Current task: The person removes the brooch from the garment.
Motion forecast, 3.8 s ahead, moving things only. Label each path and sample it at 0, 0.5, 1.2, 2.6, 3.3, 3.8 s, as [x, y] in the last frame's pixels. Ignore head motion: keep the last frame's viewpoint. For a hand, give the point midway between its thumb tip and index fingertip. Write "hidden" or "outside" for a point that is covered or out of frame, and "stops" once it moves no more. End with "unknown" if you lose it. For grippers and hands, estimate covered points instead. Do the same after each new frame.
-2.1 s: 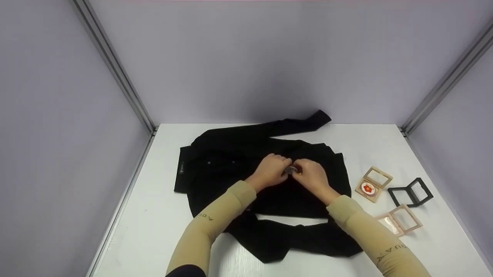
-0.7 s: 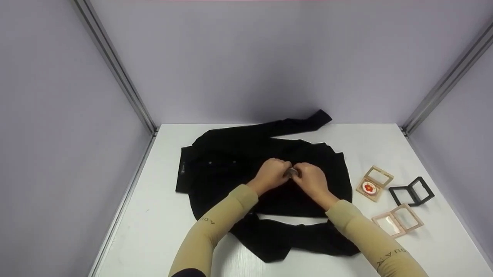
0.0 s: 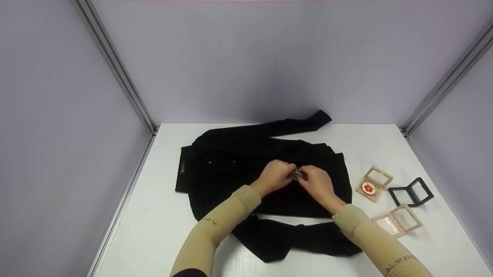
red and gold round brooch: [296, 175] [299, 176] [302, 180] [323, 185] [343, 192] [358, 197]
left hand: [292, 174] [295, 175] [299, 179] stops
right hand: [297, 176] [300, 177] [305, 181] [324, 187] [345, 192] [360, 198]

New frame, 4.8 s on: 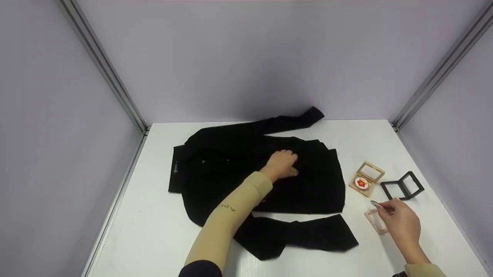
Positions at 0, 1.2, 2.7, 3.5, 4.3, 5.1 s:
red and gold round brooch: [377, 205] [381, 216] [381, 219] [381, 219] hidden hidden
right hand: [379, 208] [382, 218] [382, 221] [382, 220] [374, 210] [362, 196]

